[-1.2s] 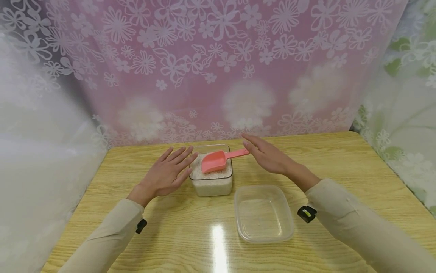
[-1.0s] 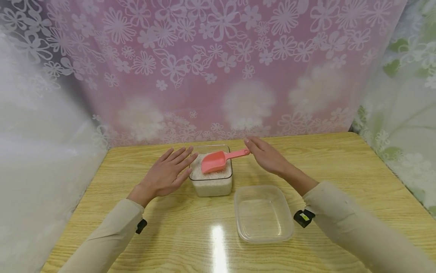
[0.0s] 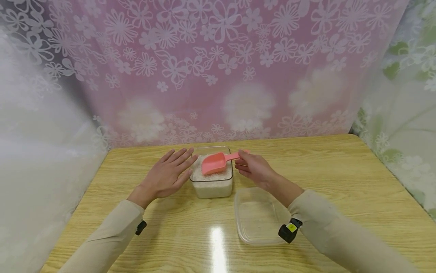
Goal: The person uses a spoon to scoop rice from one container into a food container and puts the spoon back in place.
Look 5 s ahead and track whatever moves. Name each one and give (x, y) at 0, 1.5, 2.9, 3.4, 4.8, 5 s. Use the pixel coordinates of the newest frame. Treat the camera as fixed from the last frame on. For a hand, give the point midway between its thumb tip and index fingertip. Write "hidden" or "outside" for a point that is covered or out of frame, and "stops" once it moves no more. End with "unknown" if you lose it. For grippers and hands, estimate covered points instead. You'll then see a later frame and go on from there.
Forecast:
pink plastic scoop: (219, 162) (223, 151) (223, 153) (223, 158) stops
right hand: (243, 154) (244, 135) (230, 138) (238, 142) (247, 148) (248, 147)

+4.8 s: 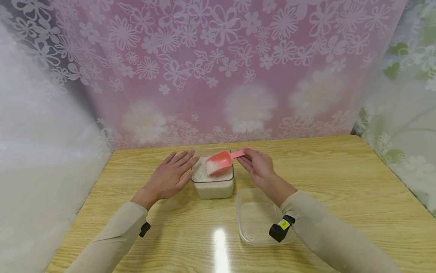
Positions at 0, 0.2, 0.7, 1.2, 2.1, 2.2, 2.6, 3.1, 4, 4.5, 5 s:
pink plastic scoop: (224, 161) (224, 159) (229, 154) (241, 153) (263, 189) (264, 193) (262, 202) (260, 207) (261, 210) stops
right hand: (248, 149) (249, 147) (254, 144) (266, 143) (285, 171) (285, 174) (282, 182) (279, 185) (279, 187) (279, 186) (276, 188)

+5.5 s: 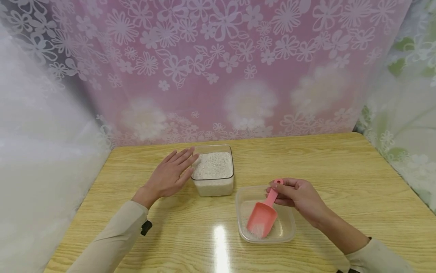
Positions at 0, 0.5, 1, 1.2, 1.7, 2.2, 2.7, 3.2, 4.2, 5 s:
pink plastic scoop: (265, 214) (271, 212) (273, 207) (275, 203) (275, 165) (259, 145) (234, 145) (224, 151) (218, 160) (219, 161)
right hand: (275, 186) (278, 184) (282, 180) (286, 176) (296, 141) (280, 123) (255, 126) (242, 132) (235, 142) (237, 143)

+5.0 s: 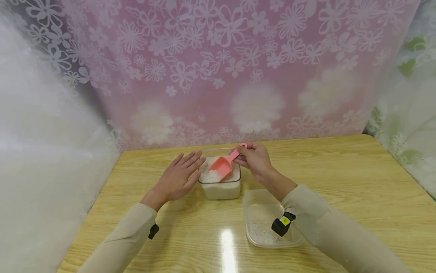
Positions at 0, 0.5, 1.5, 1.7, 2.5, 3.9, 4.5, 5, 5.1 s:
pink plastic scoop: (225, 165) (228, 163) (233, 157) (236, 157) (253, 167) (270, 195) (266, 198) stops
right hand: (243, 147) (251, 146) (258, 142) (260, 142) (274, 150) (290, 175) (287, 177) stops

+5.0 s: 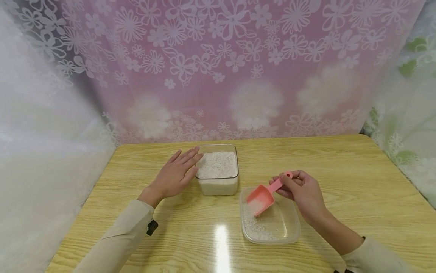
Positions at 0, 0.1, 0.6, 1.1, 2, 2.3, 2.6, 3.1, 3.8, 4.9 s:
pink plastic scoop: (264, 196) (265, 196) (269, 196) (273, 195) (277, 165) (265, 150) (256, 145) (237, 147) (224, 159) (217, 163)
right hand: (286, 176) (286, 177) (285, 179) (289, 176) (301, 141) (291, 129) (281, 126) (259, 127) (243, 138) (237, 145)

